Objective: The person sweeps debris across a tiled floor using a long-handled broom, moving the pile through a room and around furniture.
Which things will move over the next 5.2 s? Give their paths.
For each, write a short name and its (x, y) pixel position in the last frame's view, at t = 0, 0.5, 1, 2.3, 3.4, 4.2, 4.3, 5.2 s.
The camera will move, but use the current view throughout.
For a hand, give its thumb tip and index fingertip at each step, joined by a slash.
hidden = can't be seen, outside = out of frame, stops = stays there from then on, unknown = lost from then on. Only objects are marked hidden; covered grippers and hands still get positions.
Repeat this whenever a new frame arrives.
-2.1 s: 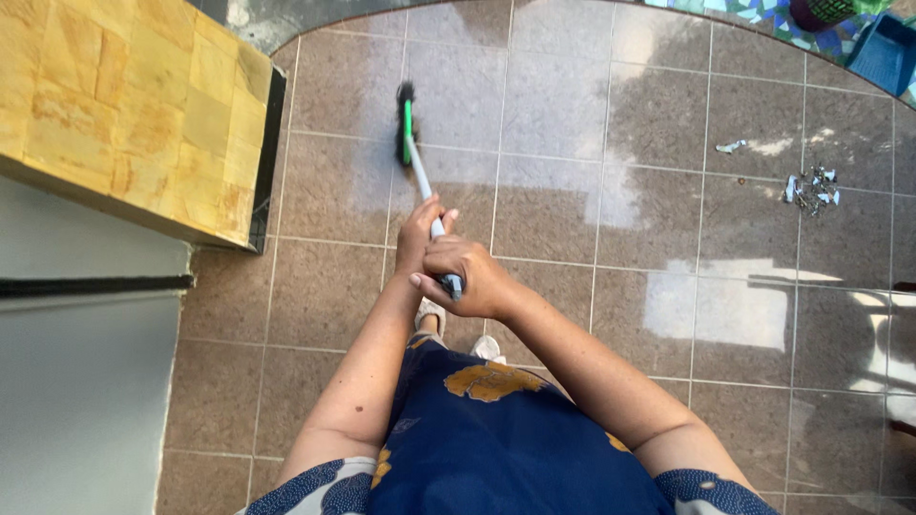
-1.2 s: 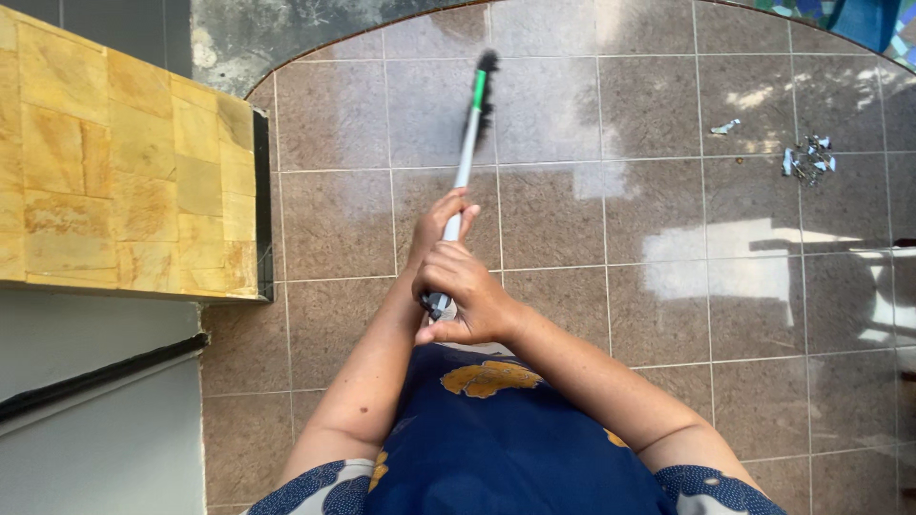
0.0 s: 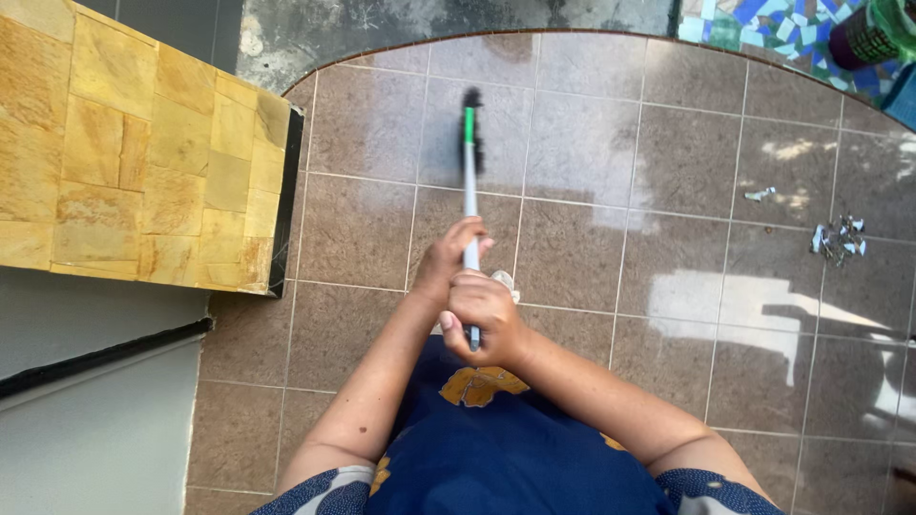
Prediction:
green-headed broom with white handle: (471, 203) (513, 161) (549, 101) outside outside outside outside outside
left hand: (489, 246)/(486, 234) (523, 198)/(528, 208) (549, 154)/(552, 153) (447, 55)/(455, 51) (600, 7)/(601, 14) (590, 28)/(598, 18) (550, 48)/(562, 37) (553, 82)/(562, 79)
right hand: (447, 316)/(462, 323) (525, 219)/(525, 227) (559, 189)/(567, 201) (413, 34)/(422, 45) outside outside outside (528, 40)/(533, 58)

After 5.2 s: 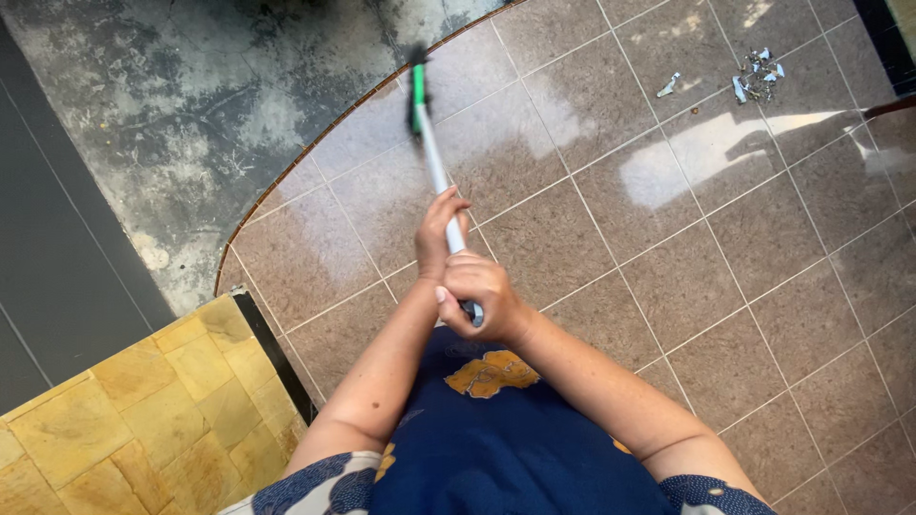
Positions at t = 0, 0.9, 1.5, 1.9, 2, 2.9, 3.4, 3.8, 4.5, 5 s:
green-headed broom with white handle: (438, 175) (625, 231) (614, 268) (678, 248) (664, 245) (722, 248) (573, 219) (629, 163) (470, 139) (536, 70)
left hand: (464, 218)/(470, 210) (606, 256)/(612, 250) (600, 290)/(602, 289) (654, 271)/(657, 271) (643, 272)/(646, 269) (693, 278)/(695, 273) (563, 242)/(568, 237) (601, 196)/(606, 192) (476, 181)/(483, 177) (534, 132)/(539, 120)
right hand: (442, 288)/(456, 298) (605, 353)/(617, 361) (644, 343)/(651, 353) (657, 348)/(667, 360) (664, 366)/(670, 375) (672, 337)/(677, 350) (618, 300)/(624, 307) (595, 221)/(599, 231) (480, 198)/(491, 206) (500, 157)/(513, 169)

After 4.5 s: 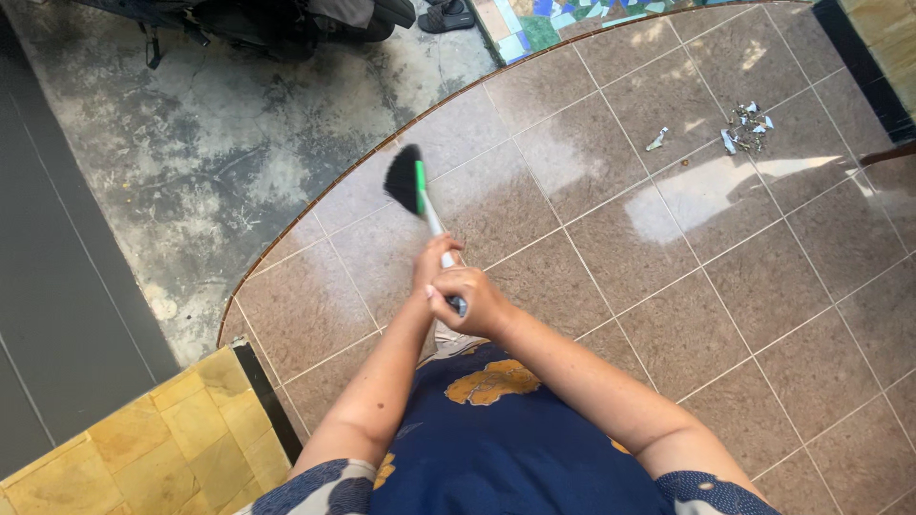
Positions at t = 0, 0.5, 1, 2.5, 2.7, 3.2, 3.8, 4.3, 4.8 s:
green-headed broom with white handle: (435, 225) (484, 174) (450, 159) (654, 140) (686, 216) (582, 412) (632, 377) (640, 489) (661, 364)
left hand: (450, 254)/(457, 250) (494, 219)/(498, 209) (467, 203)/(474, 195) (616, 201)/(633, 188) (649, 242)/(656, 252) (561, 404)/(550, 419) (580, 394)/(586, 399) (568, 497)/(571, 500) (594, 384)/(595, 391)
right hand: (432, 295)/(443, 301) (440, 267)/(454, 276) (462, 216)/(471, 223) (614, 152)/(606, 172) (639, 205)/(625, 225) (598, 362)/(585, 366) (586, 438)/(578, 426) (628, 490)/(605, 477) (633, 401)/(616, 395)

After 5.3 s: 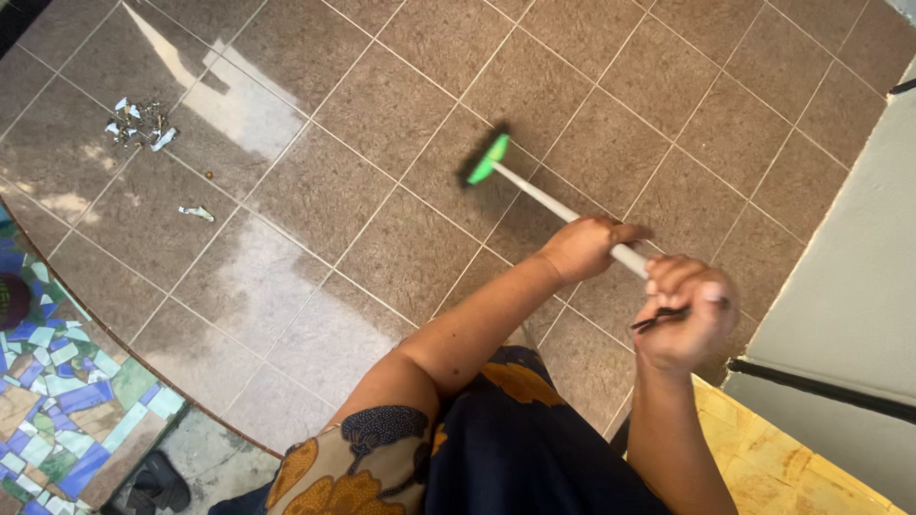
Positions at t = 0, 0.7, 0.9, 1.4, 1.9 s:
green-headed broom with white handle: (561, 210) (497, 139) (567, 97) (621, 115) (549, 77)
left hand: (623, 249)/(648, 234) (552, 177)/(558, 171) (638, 135)/(645, 123) (662, 162)/(655, 160) (621, 105)/(598, 117)
right hand: (710, 288)/(681, 305) (623, 162)/(621, 190) (778, 117)/(739, 159) (729, 113)/(723, 145) (708, 72)/(697, 103)

